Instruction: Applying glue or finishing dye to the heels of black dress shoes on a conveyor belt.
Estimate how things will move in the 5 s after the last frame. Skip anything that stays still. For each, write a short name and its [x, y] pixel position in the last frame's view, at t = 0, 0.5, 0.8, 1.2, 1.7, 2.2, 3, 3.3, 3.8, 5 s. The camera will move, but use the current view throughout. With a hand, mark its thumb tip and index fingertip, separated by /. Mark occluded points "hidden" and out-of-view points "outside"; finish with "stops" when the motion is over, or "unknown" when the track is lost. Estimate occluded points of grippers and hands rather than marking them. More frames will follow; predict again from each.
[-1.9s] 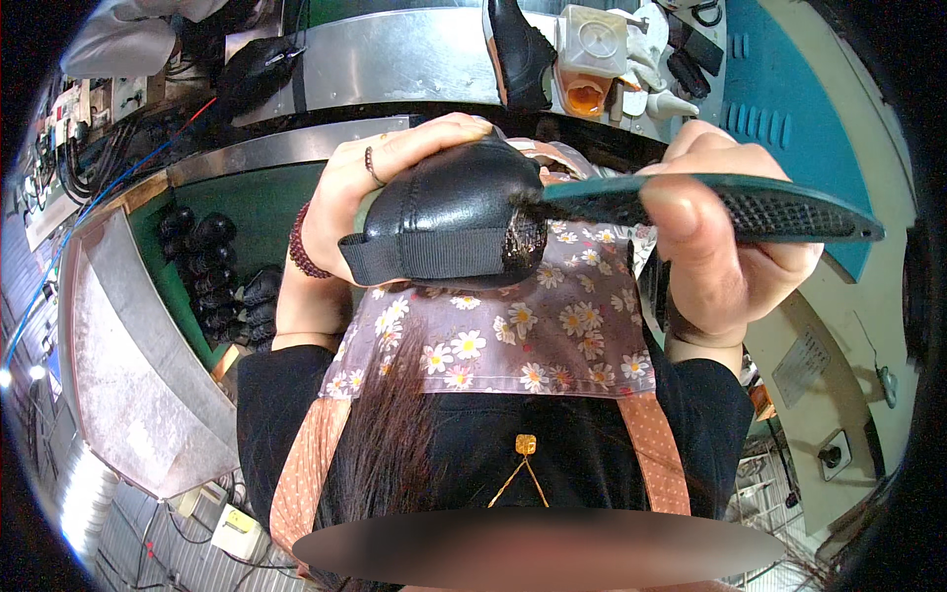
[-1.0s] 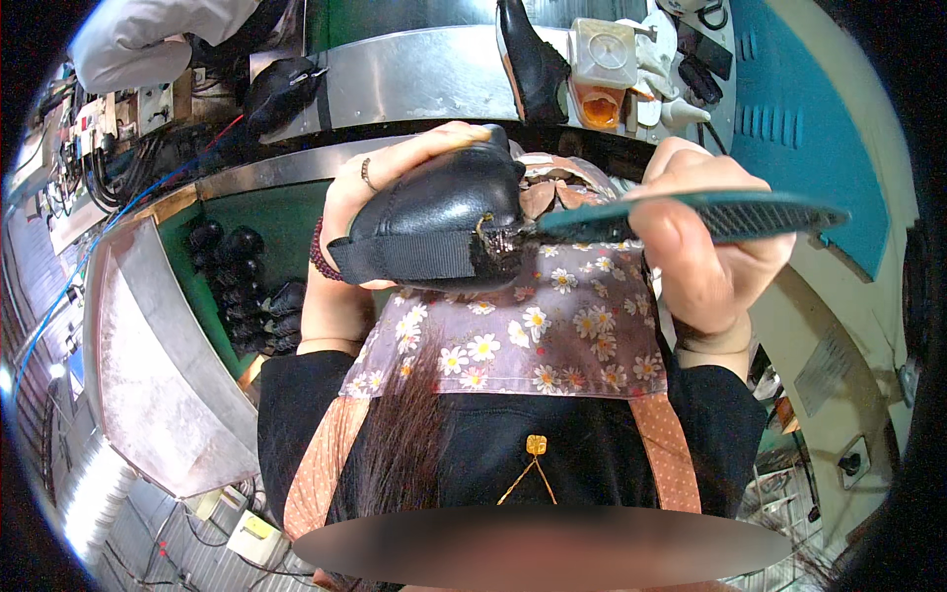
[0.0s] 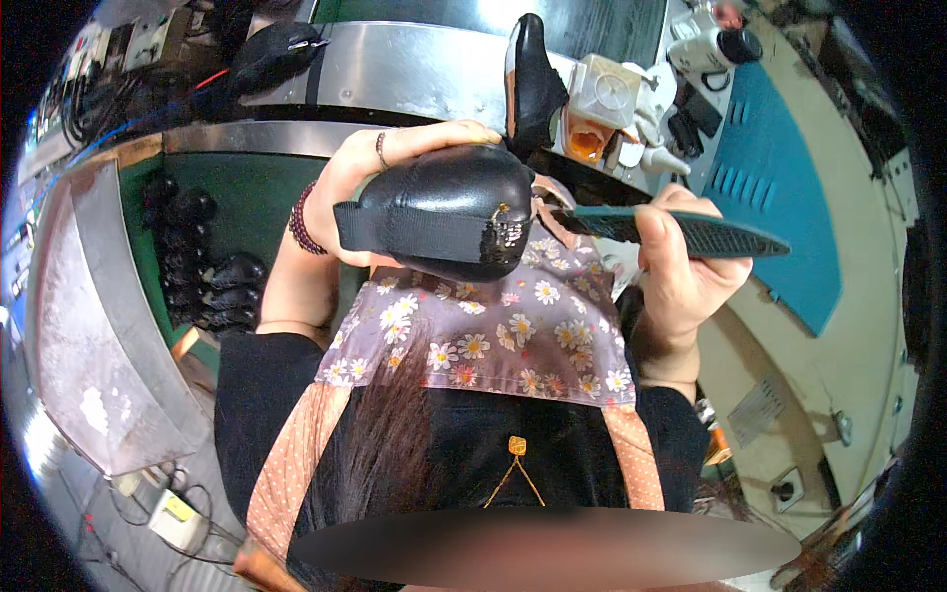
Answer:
teal-handled brush: [669, 231] [679, 179] [620, 135] [456, 184] [504, 200] [674, 121] [555, 217] [584, 226] [609, 184] [482, 44]
black dress shoe: [441, 212] [342, 245] [345, 260] [357, 245] [375, 239] [368, 236] [365, 235] [370, 236] [335, 240] [245, 228]
left hand: [407, 269]/[482, 134] [307, 302]/[375, 171] [324, 314]/[363, 197] [335, 305]/[376, 185] [339, 319]/[406, 174] [333, 318]/[397, 166] [334, 310]/[394, 170] [340, 311]/[403, 169] [311, 308]/[372, 170] [218, 231]/[202, 253]
right hand: [629, 215]/[634, 212] [697, 191]/[653, 138] [600, 199]/[669, 32] [488, 288]/[444, 146] [479, 278]/[439, 231] [711, 159]/[541, 165] [489, 355]/[461, 264] [516, 389]/[459, 256] [572, 209]/[511, 199] [476, 59]/[459, 7]

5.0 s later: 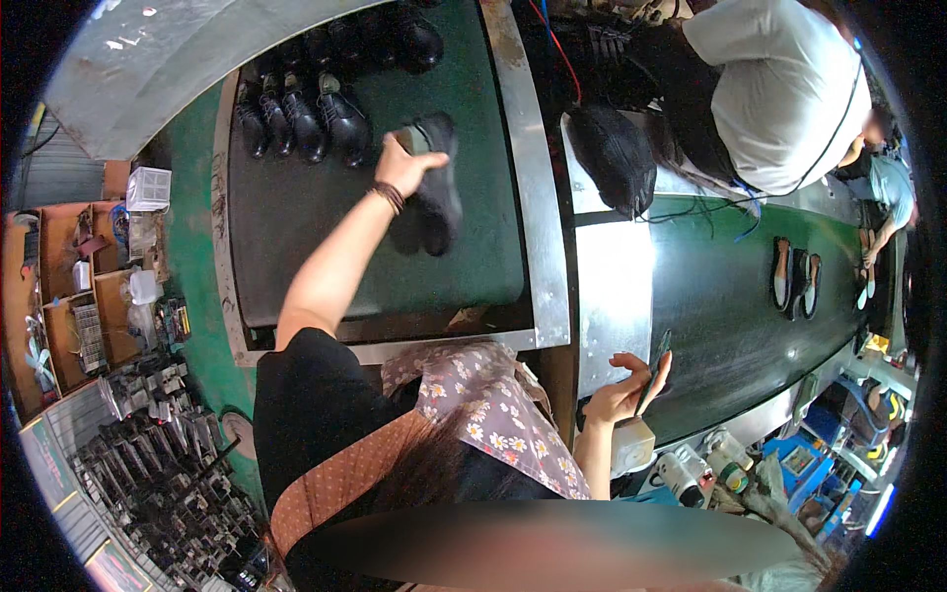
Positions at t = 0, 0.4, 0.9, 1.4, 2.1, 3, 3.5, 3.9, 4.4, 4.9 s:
teal-handled brush: [654, 373] [659, 379] [626, 355] [638, 426] [644, 480] [602, 483] [556, 455] [553, 446] [554, 447] [581, 468]
black dress shoe: [434, 178] [367, 116] [503, 215] stops
black dress shoe: [636, 384] [636, 384] [636, 384] [636, 384] [641, 398] [701, 411] [672, 406] [669, 407] [691, 432] [689, 436]
left hand: [440, 156]/[405, 130] [398, 109]/[351, 88] [413, 183]/[411, 159] [555, 336]/[575, 306] [574, 389]/[584, 345] [566, 335]/[602, 332] [571, 347]/[583, 354] [553, 331]/[587, 353] [576, 331]/[611, 342] [577, 384]/[622, 359]
right hand: [646, 373]/[671, 353] [648, 380]/[670, 357] [612, 369]/[638, 346] [633, 417]/[650, 410] [640, 486]/[645, 476] [609, 483]/[601, 477] [560, 447]/[558, 448] [557, 437]/[552, 438] [561, 438]/[551, 443] [594, 465]/[575, 464]

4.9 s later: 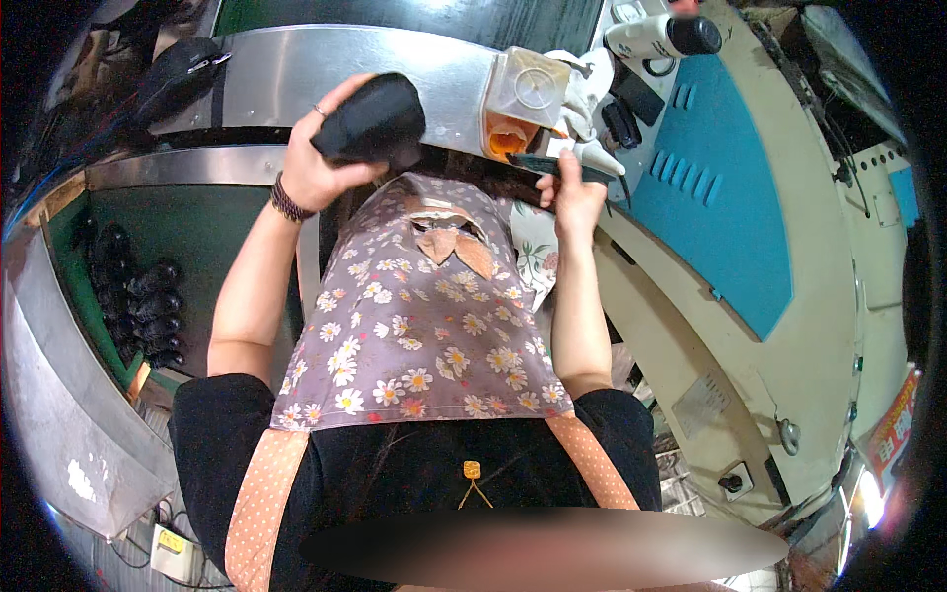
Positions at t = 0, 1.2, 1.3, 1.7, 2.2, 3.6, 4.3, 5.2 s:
teal-handled brush: [559, 167] [555, 314] [556, 325] [607, 352] [563, 337] [563, 301] [583, 324] [556, 386]
black dress shoe: [370, 121] [393, 237] [391, 239] [377, 247] [385, 261] [388, 271] [366, 263] [345, 235]
left hand: [379, 168]/[371, 79] [360, 303]/[392, 167] [358, 305]/[393, 170] [351, 329]/[389, 179] [355, 347]/[402, 196] [348, 352]/[402, 215] [350, 352]/[396, 206] [347, 323]/[361, 160]
right hand: [565, 149]/[550, 170] [558, 340]/[546, 280] [530, 342]/[544, 293] [581, 369]/[601, 319] [561, 356]/[551, 296] [555, 295]/[555, 274] [566, 303]/[566, 294] [514, 443]/[547, 338]

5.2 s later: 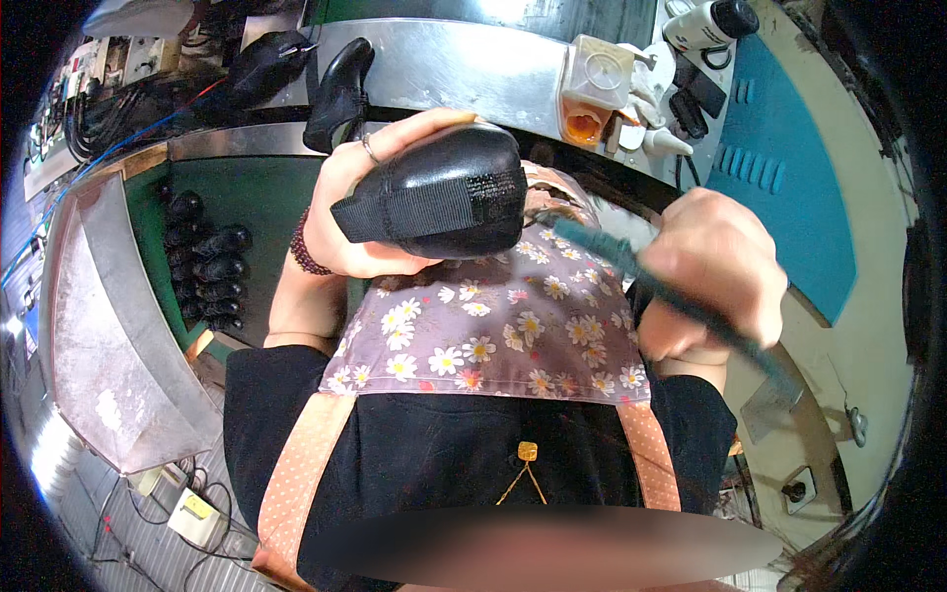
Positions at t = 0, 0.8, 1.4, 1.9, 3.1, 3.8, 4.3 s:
teal-handled brush: [666, 293] [602, 343] [611, 351] [647, 345] [570, 98] [554, 119] [614, 140]
black dress shoe: [438, 192] hidden hidden [436, 230] [289, 188] [190, 210] [210, 227]
right hand: [629, 353]/[653, 251] [551, 366]/[609, 308] [555, 373]/[609, 300] [607, 404]/[642, 296] [548, 104]/[558, 110] [532, 127]/[545, 129] [595, 143]/[597, 143]

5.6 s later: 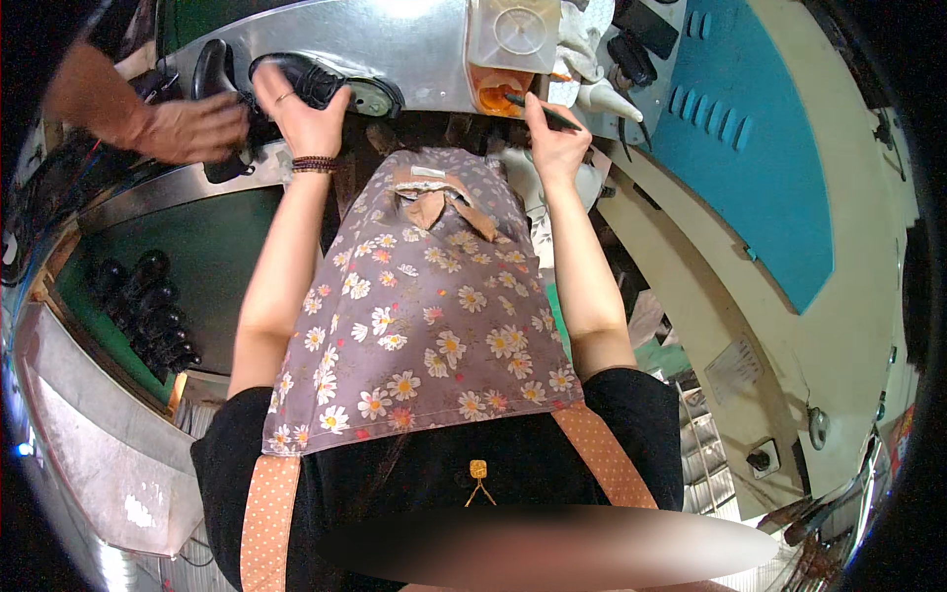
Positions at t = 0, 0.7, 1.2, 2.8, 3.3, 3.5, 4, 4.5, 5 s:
teal-handled brush: [543, 114] [547, 142] [580, 229] [598, 320] [594, 335] [578, 363] [581, 302] [604, 279] [612, 342]
black dress shoe: [329, 86] [371, 82] [230, 476] [292, 480] [307, 447] [306, 445] [319, 425] [316, 476] [344, 488]
left hand: [345, 88]/[267, 60] [353, 101]/[371, 47] [361, 230]/[354, 121] [349, 337]/[353, 164] [350, 350]/[358, 167] [348, 335]/[357, 173] [351, 334]/[363, 177] [321, 349]/[327, 168] [342, 360]/[340, 184]
right hand: [527, 99]/[530, 106] [559, 107]/[550, 125] [609, 219]/[562, 210] [552, 318]/[560, 269] [545, 359]/[559, 285] [519, 397]/[540, 317] [526, 285]/[538, 263] [574, 258]/[564, 236] [594, 339]/[579, 297]

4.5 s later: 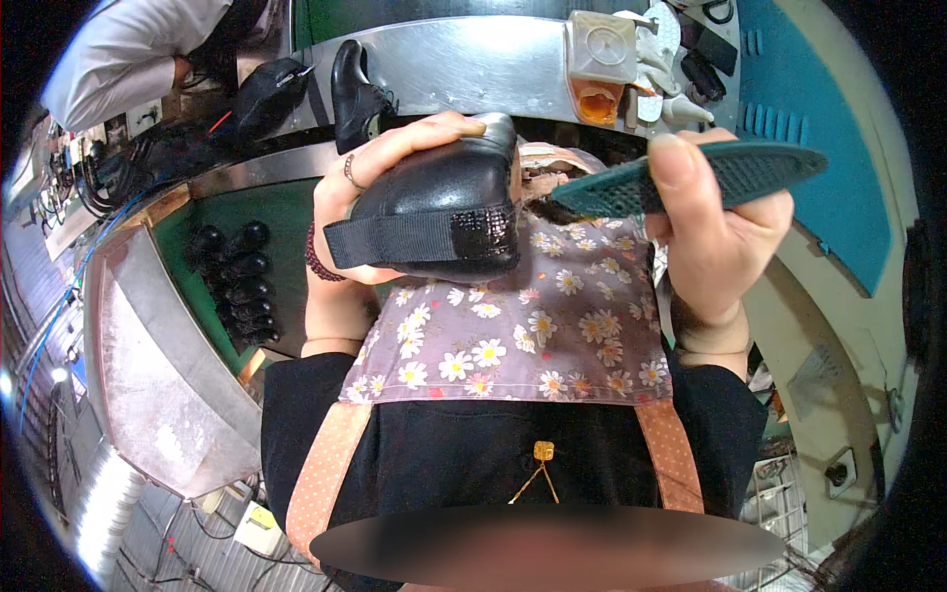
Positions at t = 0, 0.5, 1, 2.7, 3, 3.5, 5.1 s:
teal-handled brush: [681, 181] [696, 233] [679, 202] [560, 121] [597, 95] [546, 82] [599, 136]
black dress shoe: [432, 207] [444, 218] [453, 229] [413, 217] [392, 220] [378, 327] [324, 367]
left hand: [427, 267]/[451, 124] [445, 279]/[460, 141] [451, 269]/[471, 147] [436, 269]/[430, 126] [395, 268]/[401, 142] [390, 327]/[360, 294] [342, 329]/[329, 334]
right hand: [652, 151]/[645, 155] [677, 206]/[664, 206] [660, 187]/[648, 182] [518, 102]/[517, 114] [548, 76]/[561, 93] [514, 77]/[543, 90] [582, 141]/[594, 151]

